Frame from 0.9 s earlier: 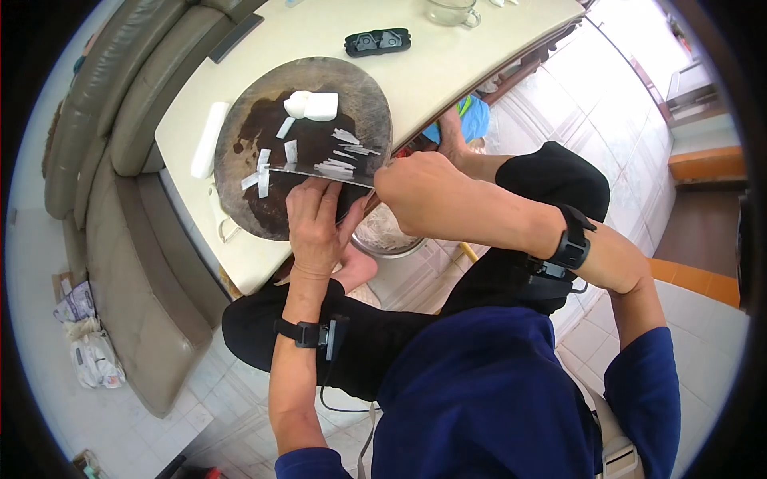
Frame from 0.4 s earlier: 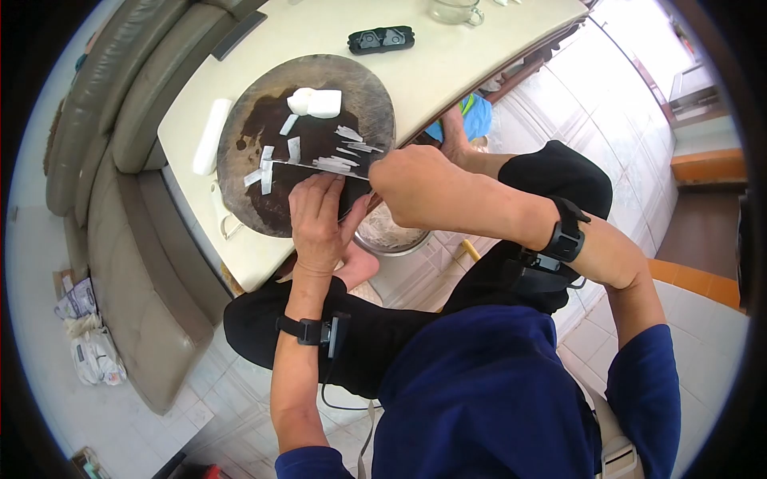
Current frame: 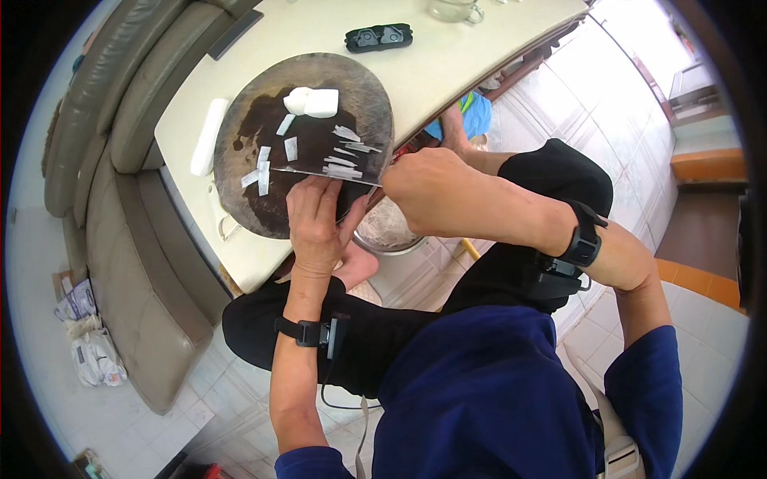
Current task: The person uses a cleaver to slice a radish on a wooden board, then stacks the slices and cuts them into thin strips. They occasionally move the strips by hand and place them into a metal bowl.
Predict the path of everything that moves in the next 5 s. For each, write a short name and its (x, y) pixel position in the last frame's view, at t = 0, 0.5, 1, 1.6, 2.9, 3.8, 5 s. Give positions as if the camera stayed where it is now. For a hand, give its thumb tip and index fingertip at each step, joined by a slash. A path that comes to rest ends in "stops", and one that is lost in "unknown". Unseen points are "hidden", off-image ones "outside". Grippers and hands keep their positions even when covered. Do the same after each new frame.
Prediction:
steel cleaver: (331, 177) (335, 174) (332, 167) (323, 159) (309, 182) (323, 190) (322, 197)
stack of thin radish slices: (337, 175) (338, 173) (335, 173) (336, 172) (327, 186) (327, 189) (327, 193)
left hand: (359, 200)/(338, 180) (359, 200)/(341, 180) (357, 201)/(340, 180) (355, 202)/(340, 182) (332, 201)/(328, 188) (332, 201)/(328, 191) (335, 213)/(329, 196)
right hand: (412, 210)/(409, 202) (420, 212)/(420, 201) (414, 205)/(413, 195) (402, 204)/(403, 191) (392, 210)/(389, 205) (401, 219)/(402, 215) (396, 229)/(399, 226)

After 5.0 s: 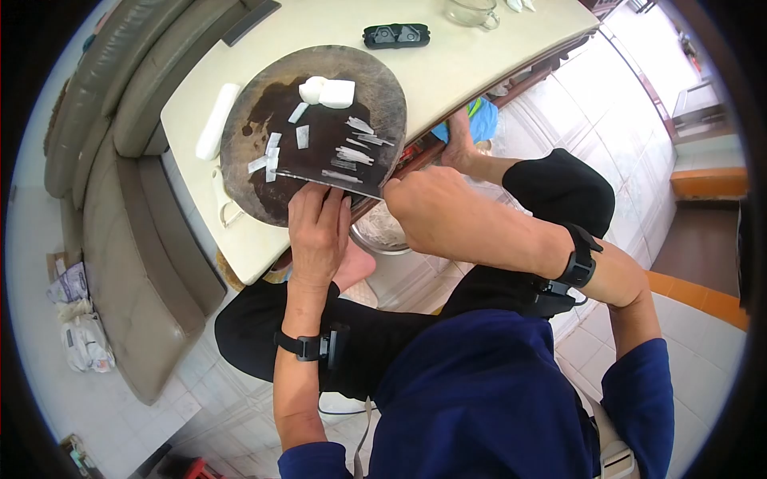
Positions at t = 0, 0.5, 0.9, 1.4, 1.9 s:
right hand: (407, 222)/(409, 219) (397, 210)/(400, 207) (401, 223)/(405, 222) (412, 220)/(410, 214) (385, 218)/(388, 213)

